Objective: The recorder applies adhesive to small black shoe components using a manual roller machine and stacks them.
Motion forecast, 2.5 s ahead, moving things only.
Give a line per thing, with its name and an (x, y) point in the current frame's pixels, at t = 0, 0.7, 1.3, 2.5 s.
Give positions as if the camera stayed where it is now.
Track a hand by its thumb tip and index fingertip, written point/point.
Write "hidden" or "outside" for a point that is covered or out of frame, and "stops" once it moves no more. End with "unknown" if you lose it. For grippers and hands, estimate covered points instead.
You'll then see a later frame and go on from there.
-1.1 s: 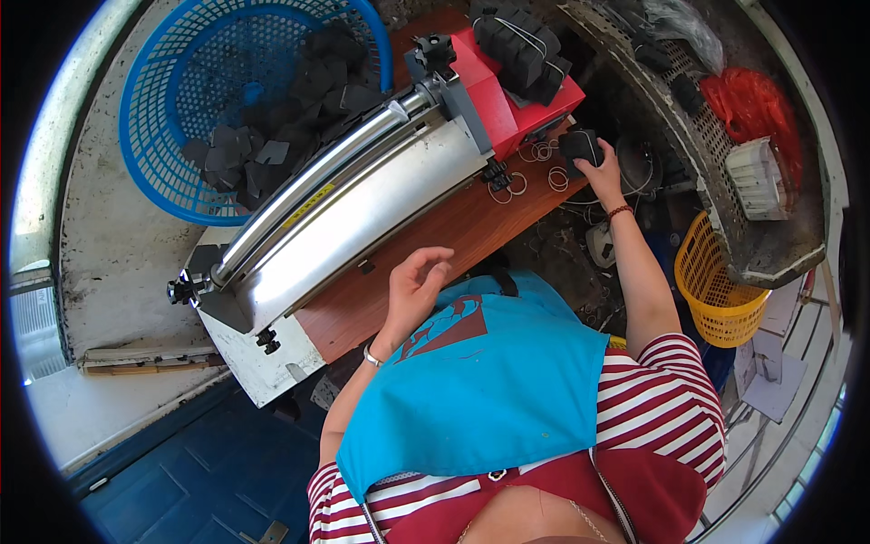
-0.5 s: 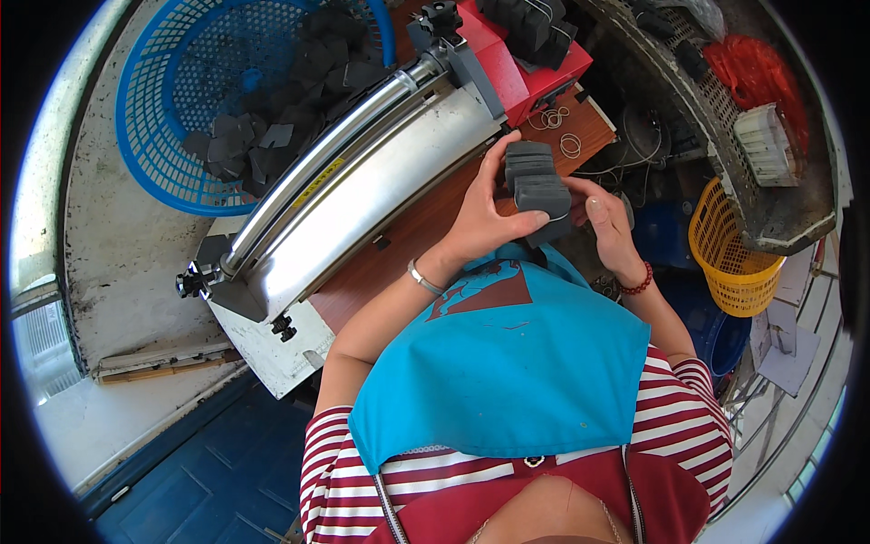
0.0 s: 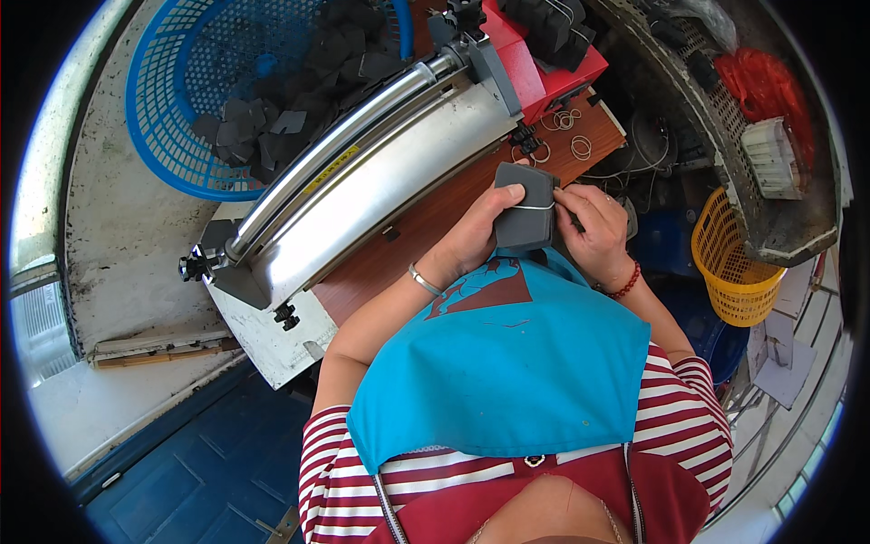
stack of black shoe components: (523, 207) (530, 242) (541, 255) (470, 207)
white rubber band: (533, 207) (549, 249) (538, 225) hidden
left hand: (519, 190)/(534, 174) (531, 270)/(552, 202) (555, 275)/(568, 239) (483, 203)/(484, 204)
right hand: (561, 209)/(557, 192) (582, 235)/(592, 233) (544, 199)/(549, 199) (487, 220)/(491, 201)

